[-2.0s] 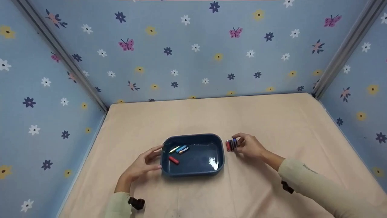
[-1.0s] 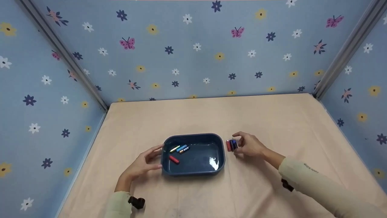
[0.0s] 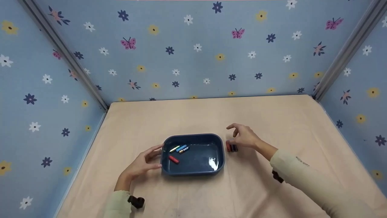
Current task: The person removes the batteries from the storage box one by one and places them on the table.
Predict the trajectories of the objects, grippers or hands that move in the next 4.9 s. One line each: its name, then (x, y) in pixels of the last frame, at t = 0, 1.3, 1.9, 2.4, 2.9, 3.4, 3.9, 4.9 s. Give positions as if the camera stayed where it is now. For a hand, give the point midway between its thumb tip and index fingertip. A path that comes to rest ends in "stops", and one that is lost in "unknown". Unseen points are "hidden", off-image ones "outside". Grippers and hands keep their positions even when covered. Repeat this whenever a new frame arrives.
black and white battery: (184, 150) (184, 150) (184, 150) (184, 150) (184, 150) (184, 150) (187, 152) (189, 156)
right hand: (223, 133) (201, 135) (190, 142) (182, 147) (182, 148) (182, 151) (180, 153) (184, 155)

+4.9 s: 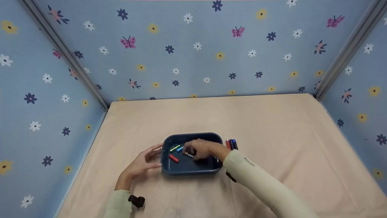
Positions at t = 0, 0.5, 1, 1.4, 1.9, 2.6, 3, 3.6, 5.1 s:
black and white battery: (189, 155) (187, 153) (188, 152) (191, 146) (200, 144) (216, 136) (229, 137) (238, 138) (237, 143)
right hand: (184, 154) (182, 152) (182, 151) (186, 146) (195, 142) (210, 135) (223, 135) (233, 136) (232, 141)

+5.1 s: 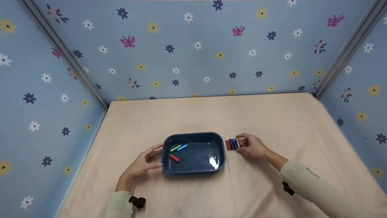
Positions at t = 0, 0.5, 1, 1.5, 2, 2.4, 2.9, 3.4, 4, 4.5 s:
right hand: (232, 141) (233, 138) (232, 126) (230, 123) (217, 126) (210, 126) (197, 129) (187, 136) (180, 144) (175, 148)

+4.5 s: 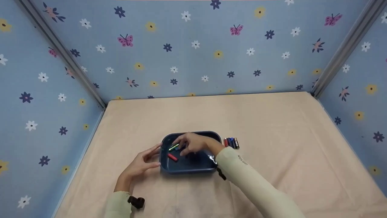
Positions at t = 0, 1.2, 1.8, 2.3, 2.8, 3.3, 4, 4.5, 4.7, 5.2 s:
red battery: (172, 157) (171, 157) (173, 158) (173, 158) (175, 159) (181, 157) (190, 149) (200, 144) (206, 140) (218, 137)
right hand: (173, 147) (167, 155) (168, 157) (169, 157) (171, 157) (177, 156) (185, 148) (195, 143) (201, 139) (213, 135)

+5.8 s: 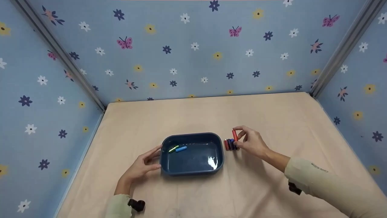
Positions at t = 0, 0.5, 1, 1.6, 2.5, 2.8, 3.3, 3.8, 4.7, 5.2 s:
red battery: (235, 136) (239, 137) (239, 142) stops
right hand: (230, 134) (234, 135) (234, 140) (234, 141) (234, 141) (235, 138) (234, 137) (230, 134) (211, 127) (201, 131)

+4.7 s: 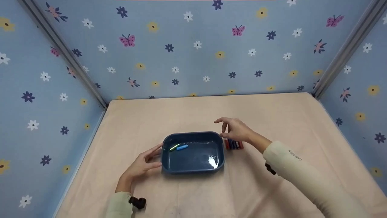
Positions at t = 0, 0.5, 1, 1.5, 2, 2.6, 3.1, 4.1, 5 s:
light blue battery: (182, 147) (182, 147) (182, 147) (182, 147) (182, 147) (183, 148) (183, 150) (184, 151) (188, 153)
right hand: (213, 126) (202, 129) (190, 135) (181, 140) (179, 143) (178, 147) (177, 151) (177, 150) (184, 151)

